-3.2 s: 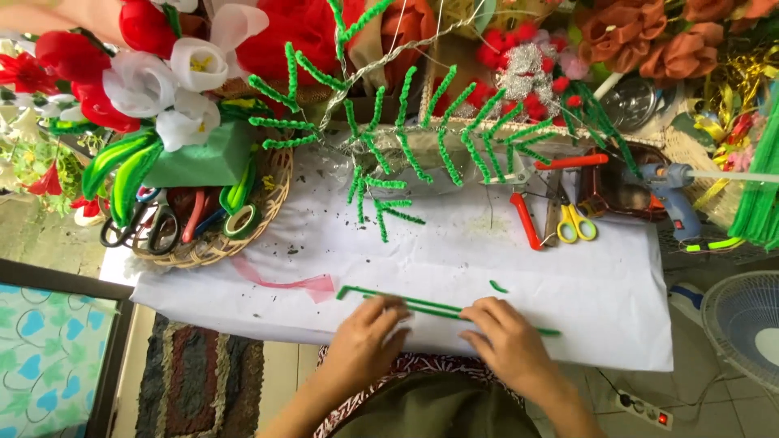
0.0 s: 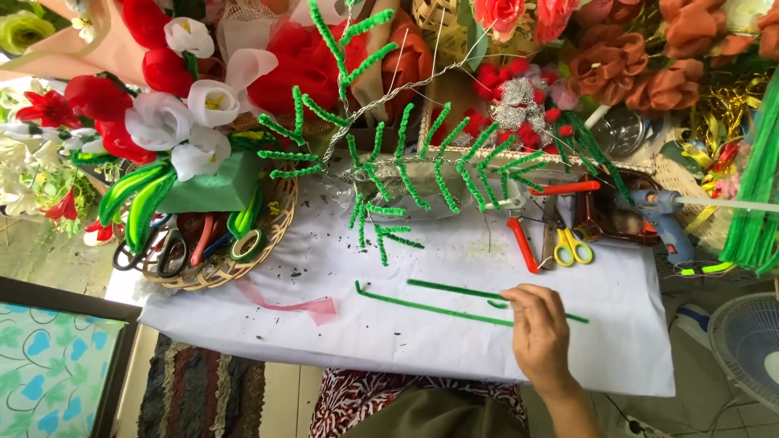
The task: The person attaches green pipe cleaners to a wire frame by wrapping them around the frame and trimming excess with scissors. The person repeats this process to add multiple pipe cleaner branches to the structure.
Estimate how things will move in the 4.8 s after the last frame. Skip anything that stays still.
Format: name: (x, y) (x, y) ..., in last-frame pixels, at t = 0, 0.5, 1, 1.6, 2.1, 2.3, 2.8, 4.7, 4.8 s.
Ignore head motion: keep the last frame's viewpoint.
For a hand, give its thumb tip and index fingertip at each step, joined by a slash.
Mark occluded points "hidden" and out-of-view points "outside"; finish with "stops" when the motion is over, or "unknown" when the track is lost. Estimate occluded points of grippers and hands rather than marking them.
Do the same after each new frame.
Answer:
straight green pipe cleaner: (497, 296) (500, 289) (508, 324) (517, 282) (543, 258) (528, 203) (468, 125) (441, 126) (437, 127)
wire tree frame with green branches: (383, 158) (383, 158) (383, 158) (383, 158) (383, 158) (383, 158) (381, 130) (394, 138) (392, 138)
right hand: (513, 303)/(507, 292) (507, 285)/(499, 275) (475, 299)/(461, 281) (501, 276)/(489, 258) (534, 259)/(517, 238) (523, 205)/(507, 184) (463, 129)/(450, 111) (427, 129)/(417, 103) (418, 134)/(415, 103)

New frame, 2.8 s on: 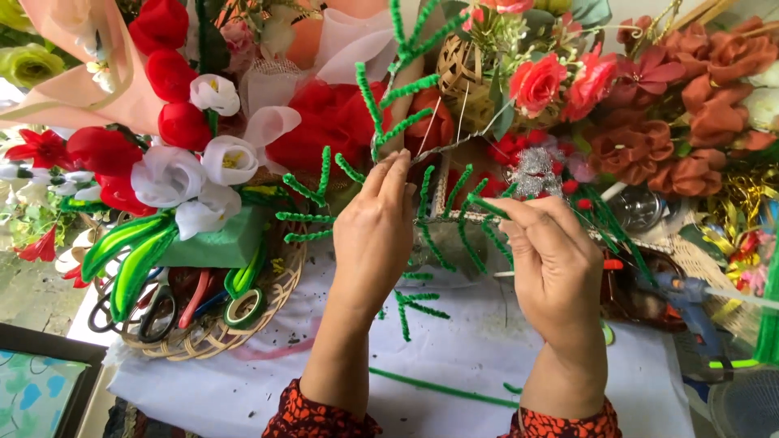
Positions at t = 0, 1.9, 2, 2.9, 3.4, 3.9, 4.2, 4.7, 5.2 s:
straight green pipe cleaner: (526, 225) (490, 222) (489, 227) (480, 218) (482, 220) (480, 218) (489, 228) (501, 236) (497, 235)
wire tree frame with green branches: (408, 201) (423, 212) (422, 213) (428, 206) (426, 205) (430, 205) (427, 205) (427, 208) (431, 213)
right hand: (512, 222)/(498, 202) (468, 214)/(460, 187) (462, 223)/(459, 188) (461, 202)/(456, 195) (463, 203)/(460, 193) (467, 207)/(461, 198) (461, 212)/(460, 198) (462, 214)/(456, 202) (470, 217)/(448, 205)

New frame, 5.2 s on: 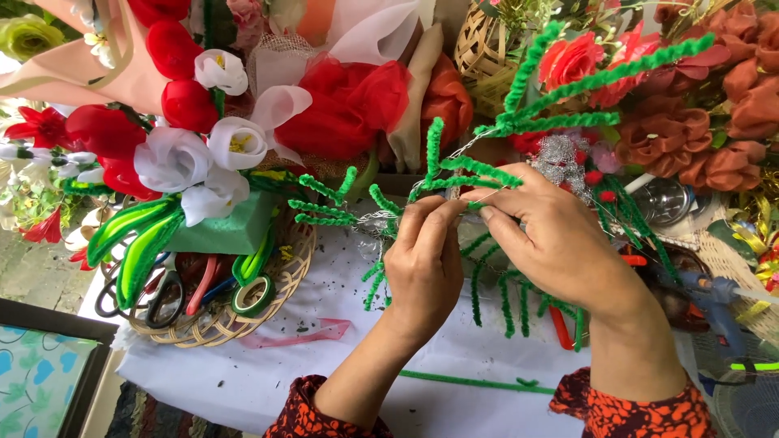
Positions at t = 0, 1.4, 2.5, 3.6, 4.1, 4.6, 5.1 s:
straight green pipe cleaner: (517, 231) (528, 234) (561, 267) (551, 245) (542, 251) (527, 252) (520, 251)
wire tree frame with green branches: (444, 204) (443, 210) (451, 192) (439, 211) (443, 219) stops
left hand: (445, 212)/(460, 201) (453, 215)/(461, 210) (464, 194)/(471, 189) (457, 216)/(468, 208) (455, 217)/(458, 225) (458, 217)/(473, 223) (452, 225)/(465, 235)
right hand: (488, 210)/(464, 196) (482, 211)/(467, 197) (495, 198)/(483, 179) (477, 203)/(470, 193) (477, 218)/(470, 202) (476, 220)/(477, 212) (472, 225)/(471, 216)

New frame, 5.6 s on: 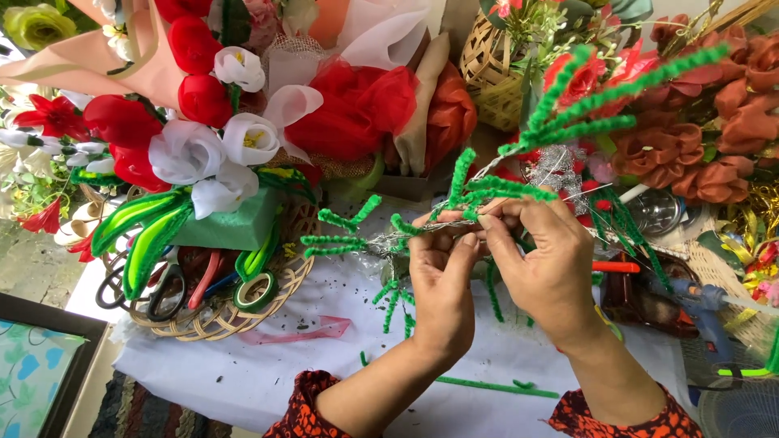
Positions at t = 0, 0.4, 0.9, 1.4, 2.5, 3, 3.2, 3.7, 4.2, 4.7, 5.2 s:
straight green pipe cleaner: (531, 243) (532, 242) (532, 247) (540, 244) (568, 203) (634, 216) (636, 222) (651, 204) (611, 255) (646, 220) (630, 186)
left hand: (467, 238)/(454, 223) (473, 235)/(461, 217) (474, 222)/(475, 227) (469, 222)/(478, 223) (481, 234)/(483, 252) (478, 230)/(476, 266) (479, 231)/(476, 246) (483, 233)/(482, 248) (473, 225)/(477, 257) (475, 231)/(476, 242) (484, 232)/(476, 264)
right hand: (488, 215)/(494, 218) (490, 214)/(494, 216) (491, 213)/(484, 216) (500, 223)/(497, 214) (508, 198)/(518, 221) (542, 233)/(512, 205) (536, 228)/(510, 199) (524, 218)/(506, 190) (513, 245)/(535, 215) (518, 208)/(520, 198) (502, 195)/(530, 208)

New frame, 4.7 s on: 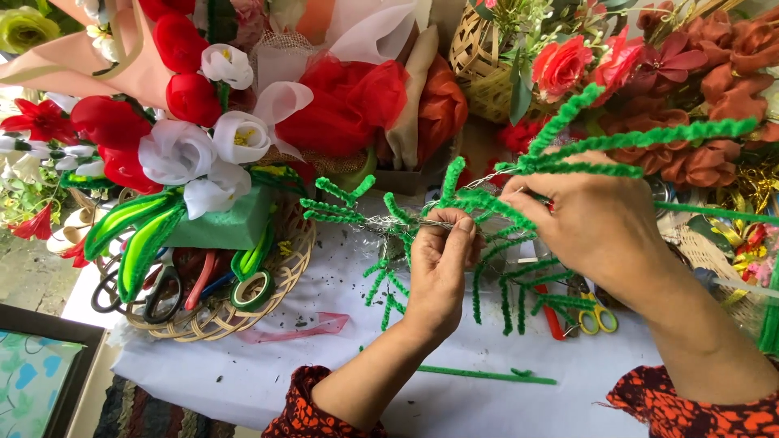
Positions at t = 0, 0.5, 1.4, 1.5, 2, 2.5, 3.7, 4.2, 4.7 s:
straight green pipe cleaner: (633, 204) (616, 170) (619, 186) (626, 178) (569, 146) (591, 168) (627, 175) (639, 173) (642, 167)
left hand: (467, 221)/(468, 232) (475, 222)/(468, 254) (469, 219)/(469, 242) (467, 219)/(468, 241) (479, 227)/(452, 266) (473, 222)/(476, 254) (480, 231)/(455, 222) (472, 225)/(467, 218) (476, 227)/(475, 224)
right hand: (508, 197)/(510, 188) (491, 184)/(520, 196) (517, 229)/(508, 218) (518, 220)/(506, 210) (492, 186)/(493, 193) (516, 224)/(527, 215) (519, 205)/(514, 196) (525, 202)/(513, 192) (509, 199)/(509, 185)

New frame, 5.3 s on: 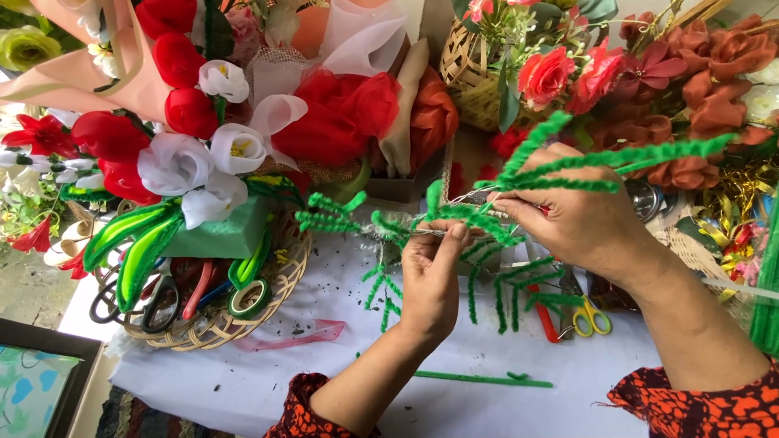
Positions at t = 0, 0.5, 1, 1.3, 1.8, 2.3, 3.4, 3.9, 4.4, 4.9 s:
straight green pipe cleaner: (602, 178) (624, 165) (601, 131) (614, 139) (618, 142) (622, 124) (625, 147) (593, 124) (621, 139) (586, 137)
wire tree frame with green branches: (443, 224) (443, 234) (456, 222) (454, 207) (444, 202) (441, 207) (443, 197) (449, 199) (444, 195) (448, 200)
left hand: (460, 228)/(466, 236) (469, 234)/(472, 247) (484, 220)/(494, 229) (476, 203)/(484, 212) (469, 194)/(472, 206) (457, 203)/(463, 209) (466, 195)/(467, 201) (479, 199)/(475, 211) (470, 195)/(473, 203) (478, 198)/(477, 212)
right hand: (494, 200)/(503, 192) (503, 208)/(521, 201) (544, 167)/(506, 172) (526, 177)/(544, 182) (518, 186)/(510, 174) (508, 157)/(534, 158) (532, 190)/(519, 184) (509, 150)/(537, 148) (530, 175)/(524, 173) (515, 163)/(538, 158)

